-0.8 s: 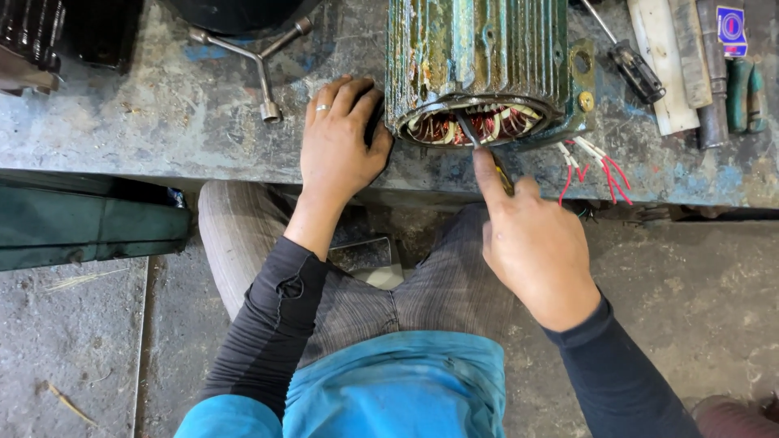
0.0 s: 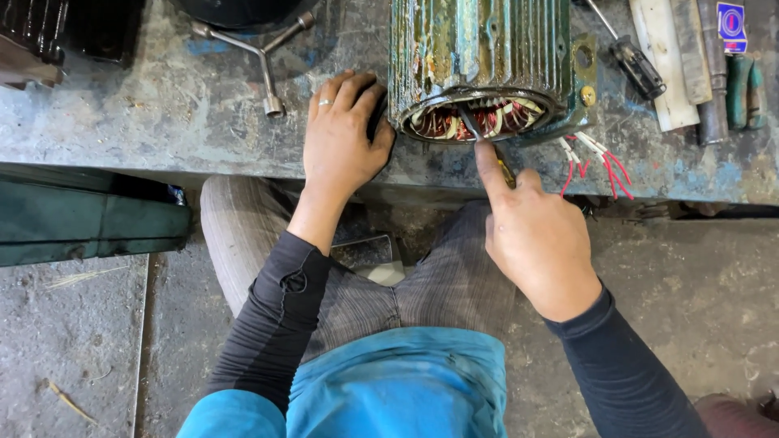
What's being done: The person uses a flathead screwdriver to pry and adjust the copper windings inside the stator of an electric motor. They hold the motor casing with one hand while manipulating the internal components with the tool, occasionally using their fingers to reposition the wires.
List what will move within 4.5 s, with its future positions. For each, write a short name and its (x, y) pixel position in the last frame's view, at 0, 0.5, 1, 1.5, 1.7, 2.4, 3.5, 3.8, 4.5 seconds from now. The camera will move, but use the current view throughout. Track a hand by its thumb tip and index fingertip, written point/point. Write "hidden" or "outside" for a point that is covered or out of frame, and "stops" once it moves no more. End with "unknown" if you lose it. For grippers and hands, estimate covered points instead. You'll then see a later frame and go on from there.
flathead screwdriver with yellow and black handle: (502, 168) (506, 170) (504, 165) (483, 215) (473, 239) (478, 175) (427, 157) (427, 156) hidden
left hand: (386, 124)/(380, 87) (386, 122)/(381, 88) (384, 123)/(380, 87) (372, 125)/(376, 98) (424, 209)/(428, 184) (422, 103)/outside (435, 168)/(427, 110) (430, 192)/(427, 97) (454, 165)/(439, 86)
right hand: (498, 213)/(482, 148) (506, 224)/(488, 153) (505, 210)/(485, 146) (477, 256)/(500, 201) (469, 280)/(487, 231) (473, 219)/(480, 180) (573, 168)/(563, 140) (554, 94)/(548, 45) (556, 97)/(550, 62)

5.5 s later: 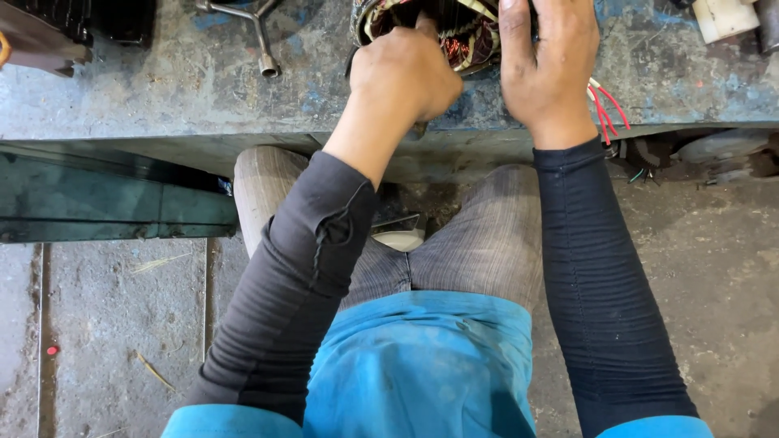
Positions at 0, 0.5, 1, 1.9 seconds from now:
left hand: (443, 74)/(422, 11) (454, 66)/(427, 9) (453, 70)/(424, 11) (427, 107)/(424, 27)

